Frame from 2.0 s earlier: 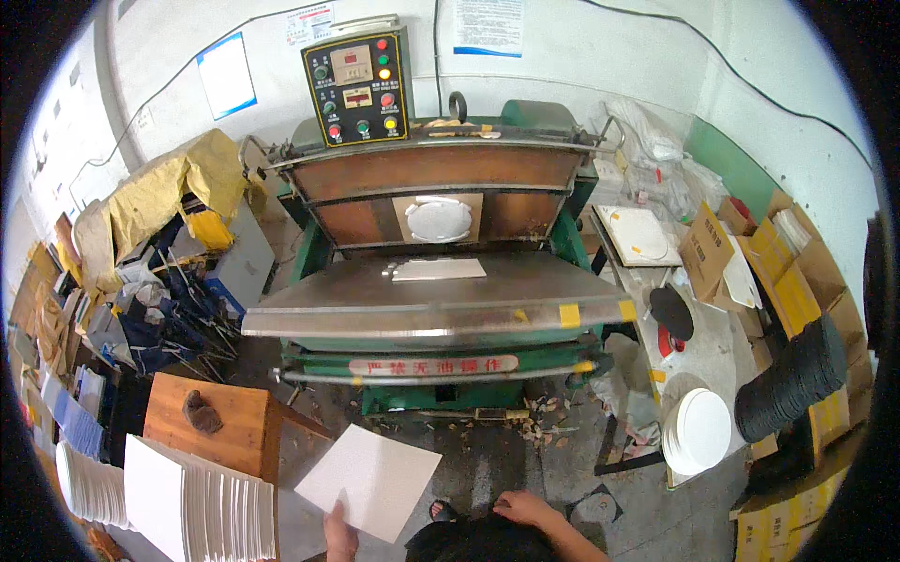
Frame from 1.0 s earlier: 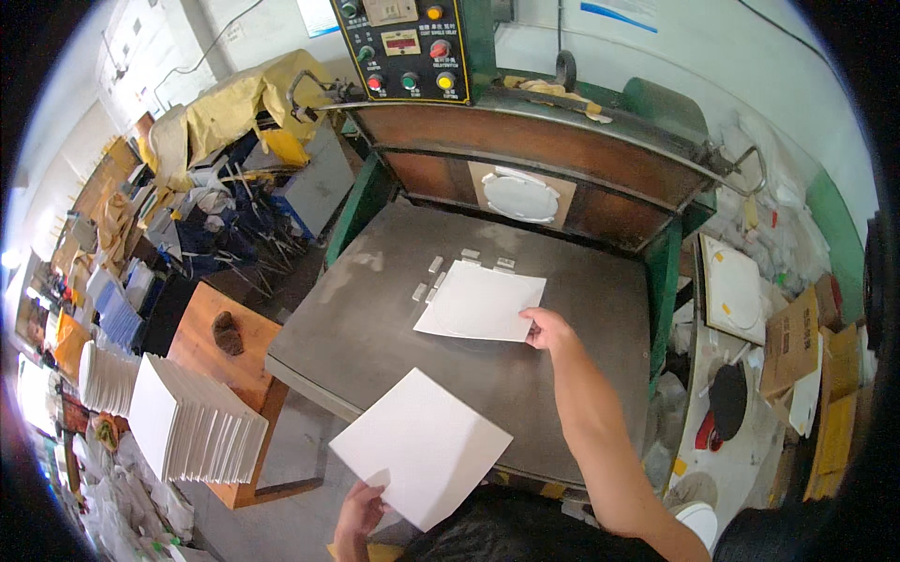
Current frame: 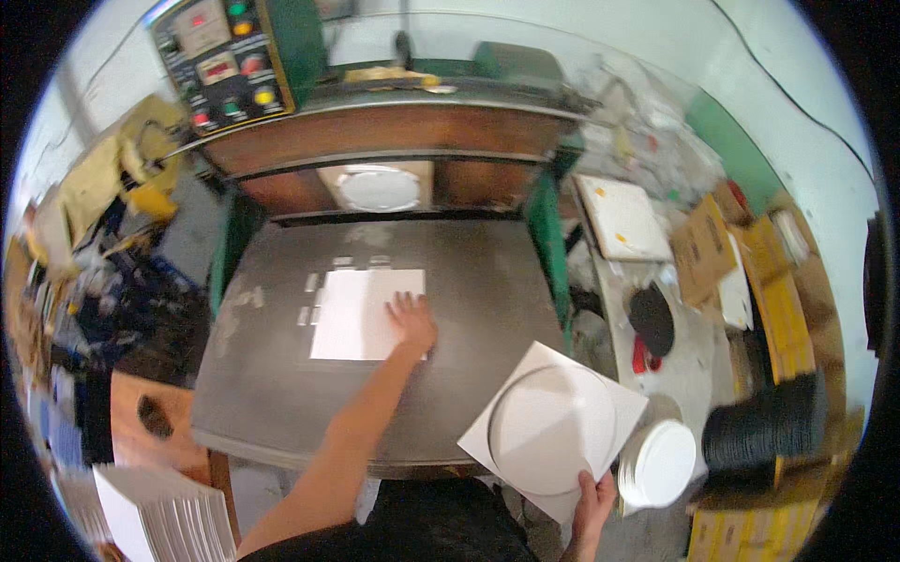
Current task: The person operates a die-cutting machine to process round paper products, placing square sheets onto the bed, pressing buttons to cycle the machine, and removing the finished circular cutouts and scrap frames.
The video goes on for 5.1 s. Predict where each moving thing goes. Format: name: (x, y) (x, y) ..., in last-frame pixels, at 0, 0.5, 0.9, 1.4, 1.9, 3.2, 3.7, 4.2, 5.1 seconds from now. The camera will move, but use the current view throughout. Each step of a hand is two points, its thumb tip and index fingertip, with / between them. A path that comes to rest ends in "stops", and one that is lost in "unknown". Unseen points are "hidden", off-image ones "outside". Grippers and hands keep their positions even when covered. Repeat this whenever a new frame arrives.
white square sheet: (553, 431) (596, 500) (643, 554) outside hidden hidden hidden hidden hidden
white square sheet: (367, 315) (373, 310) (373, 310) (373, 310) (373, 310) (373, 310) (373, 310) (376, 305) (547, 425)
white square sheet: hidden hidden hidden hidden hidden (158, 559) (222, 485) (368, 437) (370, 316)
white paper disc: hidden (563, 483) (618, 523) (667, 468) (644, 447) (666, 464) stops
left hand: (430, 324)/(418, 295) (509, 429)/(510, 432) (575, 485)/(580, 471) (637, 445)/(638, 435) (620, 451)/(624, 447) outside (215, 546)/(216, 527) (344, 486)/(345, 470) (432, 323)/(419, 301)
right hand: (584, 476)/(589, 461) (574, 525)/(571, 513) outside/(595, 557) outside (556, 533)/(560, 532) (499, 499)/(505, 501) (448, 370)/(440, 368) (416, 300)/(414, 301) (589, 456)/(595, 446)

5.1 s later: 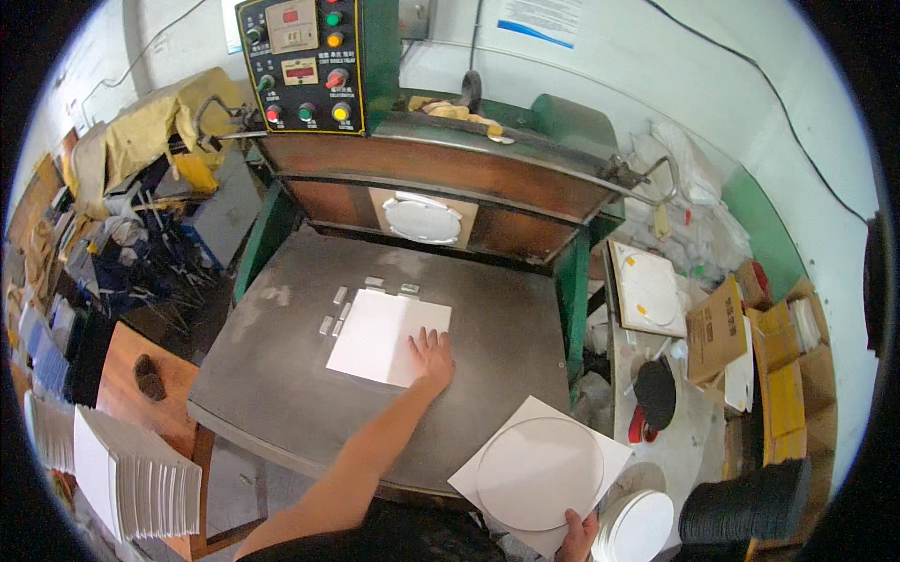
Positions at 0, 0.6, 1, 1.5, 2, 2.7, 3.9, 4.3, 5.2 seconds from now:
white square sheet: (540, 473) (534, 537) outside outside hidden hidden hidden hidden hidden
white square sheet: (390, 339) (400, 331) (400, 331) (400, 331) (400, 331) (400, 331) (400, 331) (393, 333) (545, 488)
white square sheet: hidden hidden hidden hidden hidden (106, 462) (279, 474) (349, 483) (384, 339)
white paper disc: hidden (523, 510) (616, 522) (645, 533) (642, 525) stops
left hand: (447, 357)/(439, 334) (473, 471)/(481, 469) (571, 492)/(582, 480) (619, 505)/(620, 497) (546, 500)/(542, 490) (115, 522)/(114, 527) (231, 510)/(233, 493) (315, 512)/(317, 497) (443, 366)/(432, 342)
right hand: (573, 509)/(580, 501) (532, 556)/(531, 547) outside outside outside (450, 513)/(450, 511) (455, 379)/(459, 371) (425, 337)/(425, 337) (565, 532)/(575, 523)

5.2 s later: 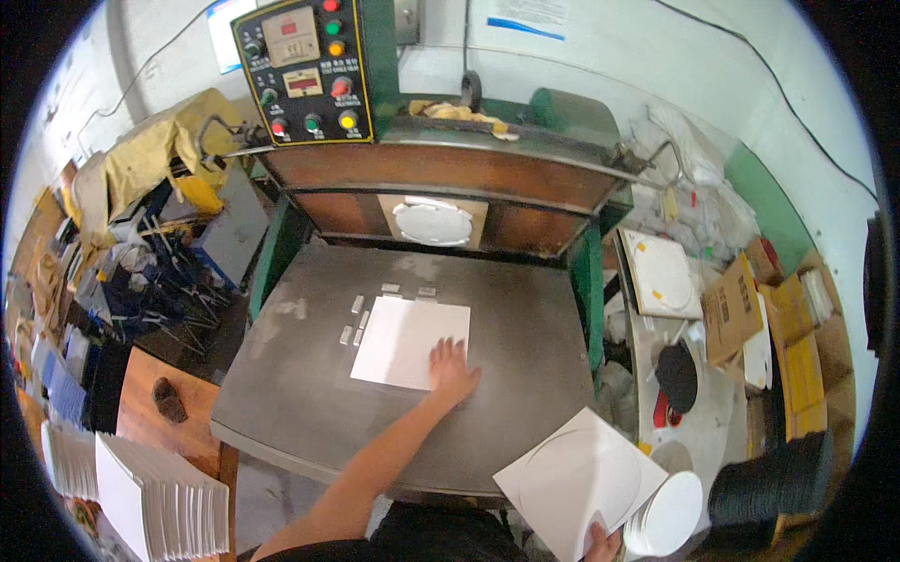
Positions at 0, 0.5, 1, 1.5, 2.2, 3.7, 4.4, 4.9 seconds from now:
white square sheet: (581, 482) (575, 538) outside hidden hidden hidden hidden hidden
white square sheet: (411, 343) (424, 342) (424, 342) (424, 342) hidden hidden (423, 335) (500, 326)
white square sheet: hidden hidden hidden hidden hidden (141, 487) (393, 499) (407, 386)
white paper disc: hidden hidden outside (676, 522) (671, 516) stops
left hand: (471, 366)/(459, 343) (521, 403)/(524, 397) (568, 542)/(568, 539) (655, 507)/(660, 498) (615, 506)/(613, 495) (161, 549)/(161, 533) (356, 538)/(351, 520) (412, 418)/(415, 406)
right hand: (600, 525)/(609, 516) outside outside outside outside (455, 528)/(457, 521) (456, 343)/(461, 341) (541, 362)/(537, 354)

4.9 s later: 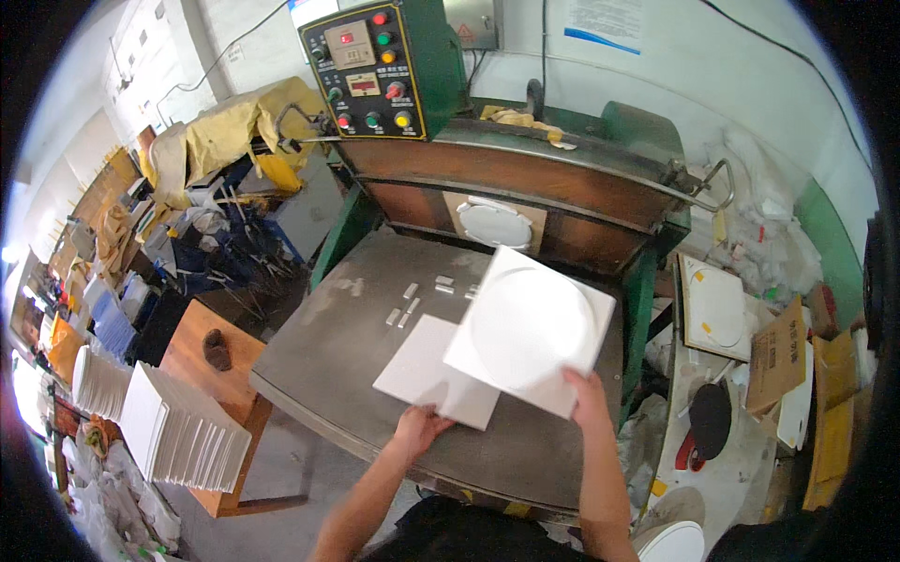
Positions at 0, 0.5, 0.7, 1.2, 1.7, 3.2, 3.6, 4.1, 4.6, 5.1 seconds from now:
white square sheet: (530, 330) (600, 464) (607, 457) (579, 540) outside outside outside hidden hidden hidden
white square sheet: (433, 374) (457, 336) stops
white paper disc: hidden hidden hidden (577, 516) (607, 543) (437, 543) (404, 551) outside (669, 550) (668, 553)
left hand: (431, 404)/(437, 395) (493, 373)/(479, 345) (499, 359)/(497, 334) (532, 449)/(542, 452) (590, 519)/(595, 519) (422, 529)/(424, 523) (400, 542)/(406, 533) (450, 554)/(458, 546) (313, 506)/(320, 513) (135, 468)/(138, 473)
right hand: (564, 372)/(563, 364) (613, 520)/(624, 509) (603, 530)/(615, 516) outside outside outside outside outside outside (684, 546)/(695, 546)

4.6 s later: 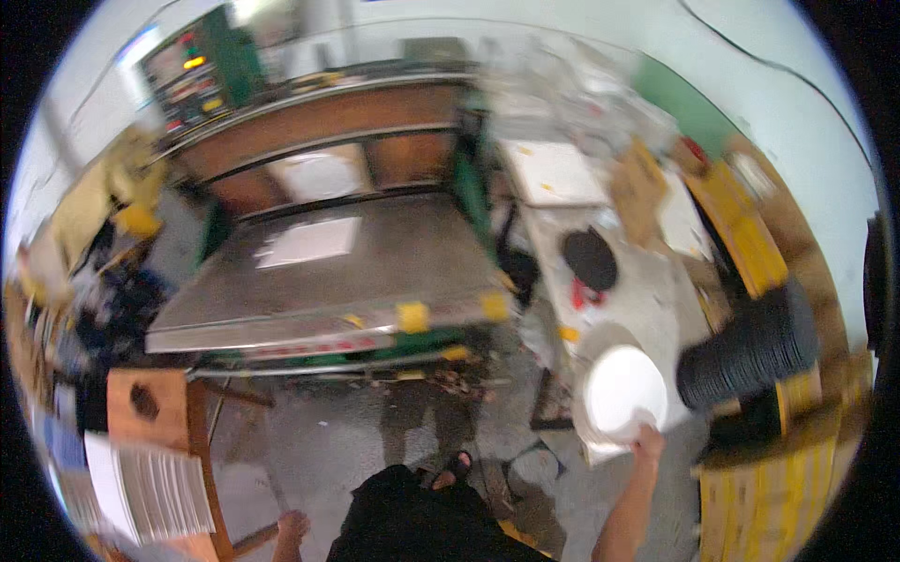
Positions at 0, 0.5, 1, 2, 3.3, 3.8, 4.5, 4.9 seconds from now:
white square sheet: (309, 242) (309, 242) (309, 242) (506, 270) (583, 557) outside hidden hidden
white square sheet: hidden (107, 482) (130, 542) (316, 280) hidden hidden hidden hidden
white paper disc: hidden hidden hidden hidden (562, 511) (616, 397) (623, 390) (623, 390)
left hand: (283, 503)/(293, 507) (131, 546)/(137, 552) outside (303, 306)/(300, 308) (542, 477)/(543, 476) (588, 387)/(582, 387) (443, 402)/(439, 392) (125, 508)/(122, 520)
right hand: (637, 420)/(636, 424) (629, 370)/(642, 367) (367, 289)/(383, 284) (560, 324)/(559, 315) (559, 560)/(560, 553) outside (540, 470)/(536, 471) (454, 458)/(458, 452)

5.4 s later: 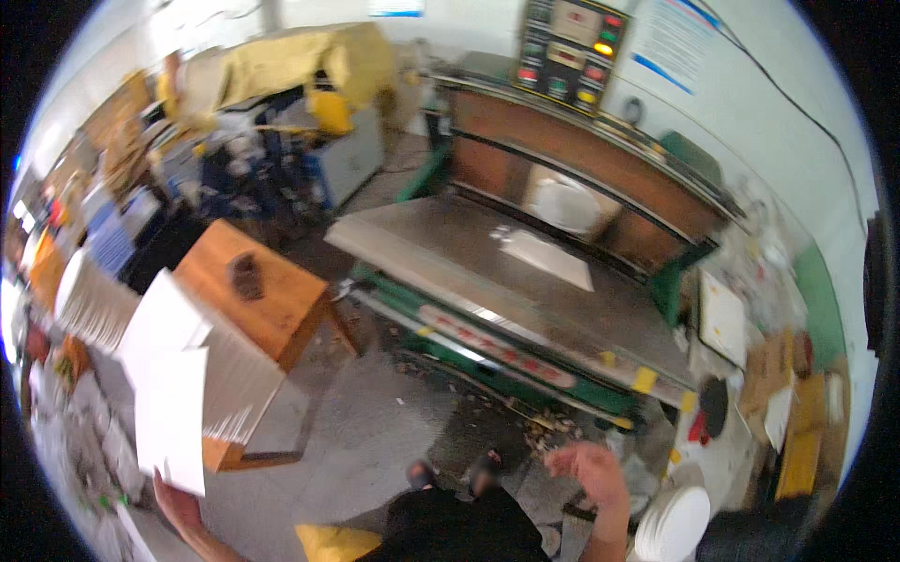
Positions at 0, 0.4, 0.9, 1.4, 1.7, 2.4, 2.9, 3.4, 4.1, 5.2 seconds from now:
white square sheet: (548, 259) (540, 292) (595, 287) (648, 429) (657, 425) (648, 494) outside outside hidden hidden
white square sheet: (172, 414) (363, 386) (523, 326) (548, 291) (531, 289) (552, 293) (552, 293) hidden hidden hidden
white square sheet: hidden hidden hidden hidden hidden hidden hidden hidden (170, 371) (196, 309)
white paper disc: hidden hidden hidden hidden hidden (728, 476) (727, 552) (721, 542) hidden (693, 513)
left hand: (155, 468)/(162, 454) (325, 450)/(318, 429) (514, 354)/(513, 346) (546, 323)/(537, 311) (574, 316)/(571, 297) (649, 440)/(643, 420) (659, 518)/(658, 515) (668, 503)/(664, 500) (504, 397)/(499, 384) (180, 383)/(184, 368)
right hand: (577, 445)/(561, 447) (571, 304)/(572, 309) (629, 323)/(620, 320) (648, 474)/(650, 476) (648, 485)/(653, 478) (624, 541)/(623, 533) outside outside (590, 512)/(586, 511) (552, 435)/(546, 427)

